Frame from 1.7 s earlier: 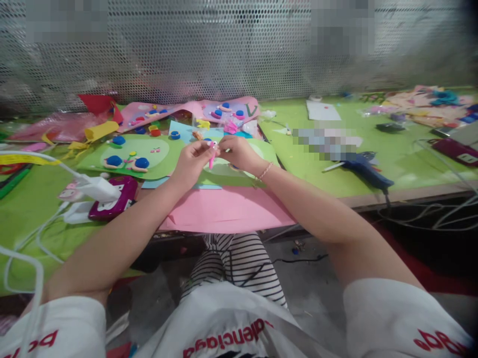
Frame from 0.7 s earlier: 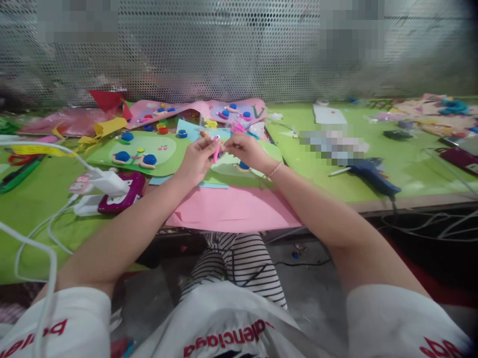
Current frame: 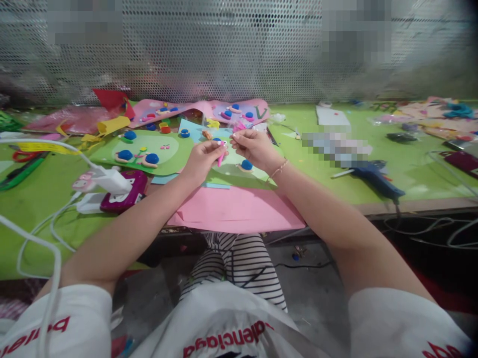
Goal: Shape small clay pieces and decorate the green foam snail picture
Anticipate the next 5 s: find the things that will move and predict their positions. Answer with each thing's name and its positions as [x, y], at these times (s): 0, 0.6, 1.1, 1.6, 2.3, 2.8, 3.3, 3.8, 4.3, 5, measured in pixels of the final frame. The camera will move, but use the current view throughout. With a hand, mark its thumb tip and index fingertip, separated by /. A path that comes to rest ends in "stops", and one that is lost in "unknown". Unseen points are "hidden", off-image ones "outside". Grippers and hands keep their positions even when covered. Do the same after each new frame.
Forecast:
left hand: [229, 146]/[225, 150] [232, 151]/[226, 152] [231, 152]/[227, 151] [233, 155]/[227, 158] [229, 156]/[227, 160] [230, 156]/[225, 162] [230, 156]/[227, 160] [229, 154]/[225, 157] [228, 154]/[224, 155] [230, 154]/[224, 151]
right hand: [229, 133]/[233, 139] [231, 132]/[234, 135] [229, 140]/[234, 137] [224, 142]/[228, 148] [221, 149]/[223, 148] [223, 150]/[224, 150] [222, 149]/[224, 150] [223, 143]/[227, 149] [222, 147]/[227, 149] [221, 147]/[226, 148]

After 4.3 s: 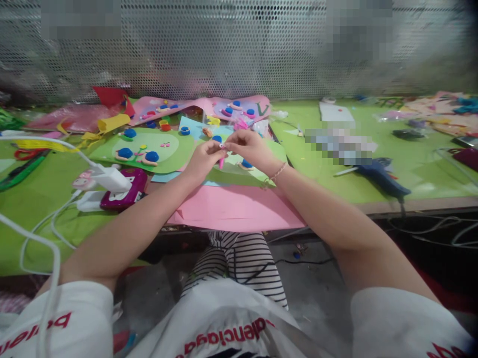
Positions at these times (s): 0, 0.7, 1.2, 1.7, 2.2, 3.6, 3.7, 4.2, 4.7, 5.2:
pink clay snail body: [222, 158] [224, 154] [224, 153] [224, 151] [219, 145] [222, 148] [222, 148] [217, 142] [214, 141] [213, 140]
thin sculpting stick: hidden hidden hidden [232, 132] [232, 144] [233, 155] [232, 155] [234, 152] stops
left hand: [228, 152]/[224, 152] [230, 152]/[224, 149] [229, 145]/[226, 155] [228, 141]/[223, 150] [222, 134]/[221, 142] [225, 135]/[222, 147] [224, 135]/[222, 147] [217, 130]/[219, 138] [215, 127]/[217, 135] [214, 125]/[218, 133]
right hand: [223, 145]/[227, 147] [222, 144]/[226, 146] [223, 140]/[225, 143] [233, 128]/[229, 134] [228, 147]/[226, 148] [222, 160]/[220, 159] [221, 158]/[220, 160] [223, 153]/[220, 159] [221, 153]/[222, 158] [223, 151]/[222, 156]

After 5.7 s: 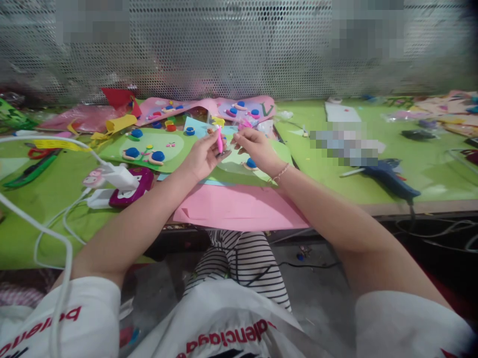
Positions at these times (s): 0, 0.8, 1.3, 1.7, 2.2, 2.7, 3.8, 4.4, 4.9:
pink clay snail body: [220, 141] [231, 147] [233, 150] [233, 151] [232, 151] [232, 152] [232, 152] [226, 145] [222, 143]
left hand: [222, 127]/[223, 135] [233, 139]/[231, 143] [234, 140]/[231, 146] [235, 141]/[231, 146] [234, 141]/[231, 148] [234, 141]/[231, 151] [236, 142]/[232, 148] [229, 136]/[230, 139] [224, 132]/[225, 139]
right hand: [231, 133]/[234, 145] [232, 131]/[241, 147] [232, 131]/[240, 146] [232, 132]/[243, 148] [230, 132]/[244, 149] [230, 132]/[245, 148] [233, 131]/[244, 147] [236, 127]/[242, 144] [238, 152]/[231, 155]

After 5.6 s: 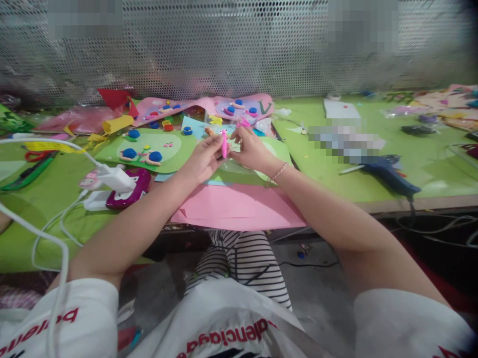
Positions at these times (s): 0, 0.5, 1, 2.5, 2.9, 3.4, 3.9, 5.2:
pink clay snail body: [224, 145] [212, 137] [212, 141] [220, 138] [220, 138] [220, 143] [215, 143] [205, 159]
thin sculpting stick: [234, 142] [252, 121] hidden hidden hidden hidden hidden hidden
left hand: [225, 135]/[223, 142] [213, 126]/[211, 133] [214, 129]/[212, 135] [226, 138]/[218, 141] [225, 140]/[217, 139] [218, 140]/[211, 134] [218, 141]/[214, 137] [202, 157]/[203, 150]
right hand: [231, 153]/[230, 142] [257, 124]/[255, 121] [256, 136]/[253, 130] [223, 144]/[226, 151] [223, 146]/[223, 148] [222, 149]/[219, 143] [222, 150]/[218, 148] [217, 172]/[203, 166]

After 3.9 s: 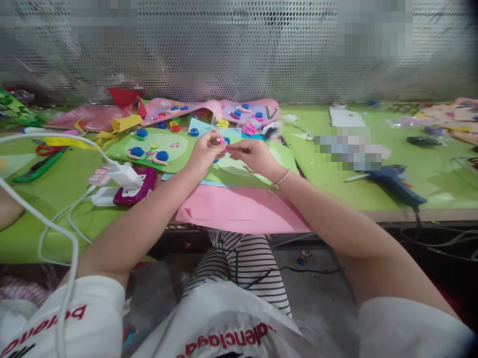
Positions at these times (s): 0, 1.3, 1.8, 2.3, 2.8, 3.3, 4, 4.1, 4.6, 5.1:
pink clay snail body: [223, 145] [211, 161] stops
left hand: [226, 144]/[222, 139] [208, 158]/[210, 151] [207, 159]/[209, 154] [203, 160]/[210, 157] [205, 160]/[209, 156] [206, 160]/[207, 160] [202, 157]/[206, 154] [204, 154]/[207, 153] [203, 156]/[211, 151] [210, 167]/[214, 152]
right hand: [229, 152]/[225, 150] [223, 173]/[209, 167] [222, 175]/[211, 173] [220, 179]/[211, 176] [221, 175]/[213, 172] stops

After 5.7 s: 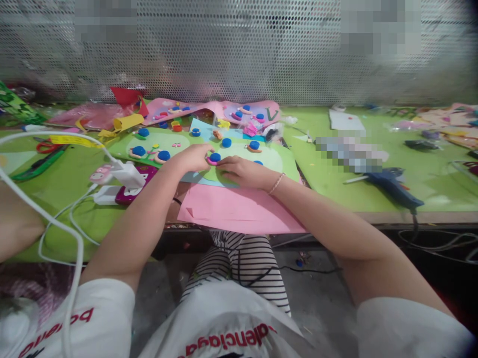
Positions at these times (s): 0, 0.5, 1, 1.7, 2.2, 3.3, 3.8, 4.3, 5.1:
left hand: [207, 169]/[215, 152] [208, 168]/[214, 156] [215, 166]/[201, 164] [215, 164]/[206, 169] [219, 163]/[206, 169] [218, 164]/[206, 171] [223, 159]/[206, 168] [227, 151]/[219, 162] [228, 153]/[221, 164]
right hand: [224, 175]/[215, 171] [224, 176]/[214, 170] [223, 177]/[215, 171] [224, 177]/[216, 172] [225, 175]/[217, 170] [225, 175]/[217, 171] [272, 135]/[271, 130] unknown

